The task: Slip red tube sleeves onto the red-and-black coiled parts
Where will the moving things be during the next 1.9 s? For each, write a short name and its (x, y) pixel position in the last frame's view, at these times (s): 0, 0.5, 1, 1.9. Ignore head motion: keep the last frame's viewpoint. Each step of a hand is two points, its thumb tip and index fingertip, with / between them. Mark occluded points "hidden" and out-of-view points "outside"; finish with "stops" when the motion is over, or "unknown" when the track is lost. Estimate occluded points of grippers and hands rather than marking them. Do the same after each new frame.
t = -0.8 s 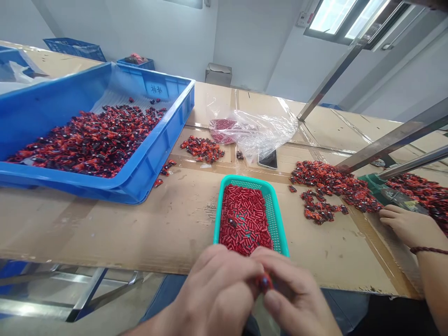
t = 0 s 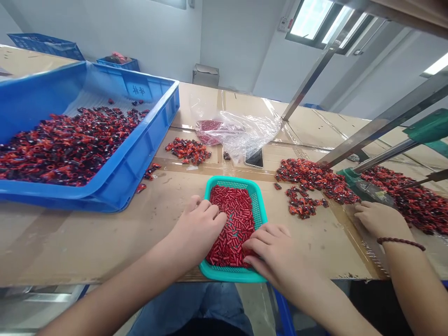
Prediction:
red-and-black coiled part: hidden hidden (226, 264) (230, 283)
red tube sleeve: hidden hidden (247, 263) (239, 288)
left hand: (213, 219)/(215, 228) (226, 221)/(228, 226) (236, 276)/(238, 260) (226, 276)/(238, 281)
right hand: (240, 253)/(246, 256) (251, 247)/(249, 256) (250, 264)/(242, 262) (241, 289)/(245, 294)

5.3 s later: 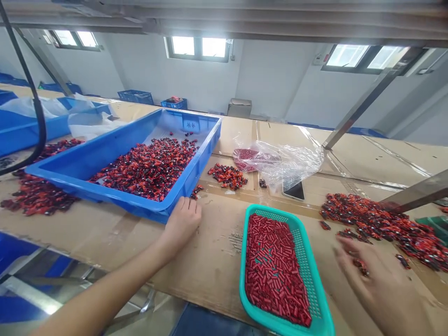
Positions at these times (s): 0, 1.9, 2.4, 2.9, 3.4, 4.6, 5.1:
red-and-black coiled part: hidden hidden hidden hidden (233, 238) (262, 325) hidden

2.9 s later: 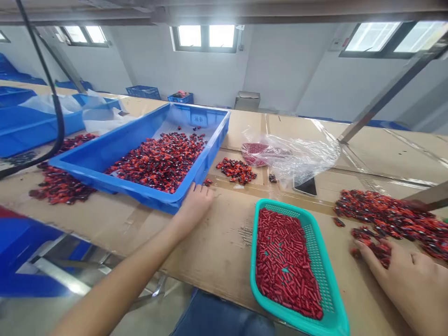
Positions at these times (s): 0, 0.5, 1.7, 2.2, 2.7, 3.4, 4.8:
red-and-black coiled part: hidden (242, 229) (275, 313) hidden hidden hidden hidden
left hand: (217, 196)/(213, 193) (235, 226)/(244, 226) (266, 311)/(282, 303) unknown

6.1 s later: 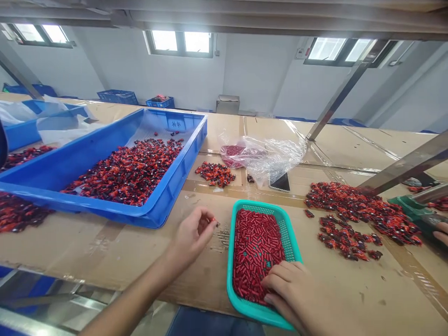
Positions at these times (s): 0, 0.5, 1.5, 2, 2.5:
red-and-black coiled part: (215, 224) (222, 277) hidden hidden hidden
left hand: (213, 219)/(214, 222) (221, 280)/(227, 271) unknown
right hand: (269, 287)/(264, 294) (267, 277)/(262, 286) outside (354, 232)/(349, 236) (286, 217)/(283, 208)

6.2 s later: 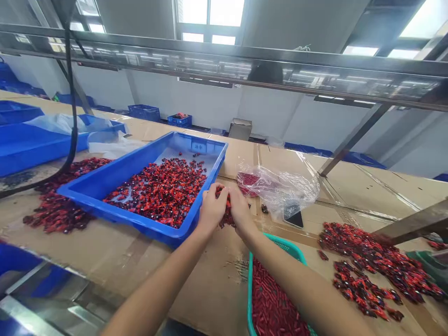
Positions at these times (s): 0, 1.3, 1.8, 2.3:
handful of red-and-black coiled parts: (225, 205) (220, 246) (214, 251) (211, 255)
right hand: (219, 188)/(221, 183) (220, 232)/(220, 224) unknown

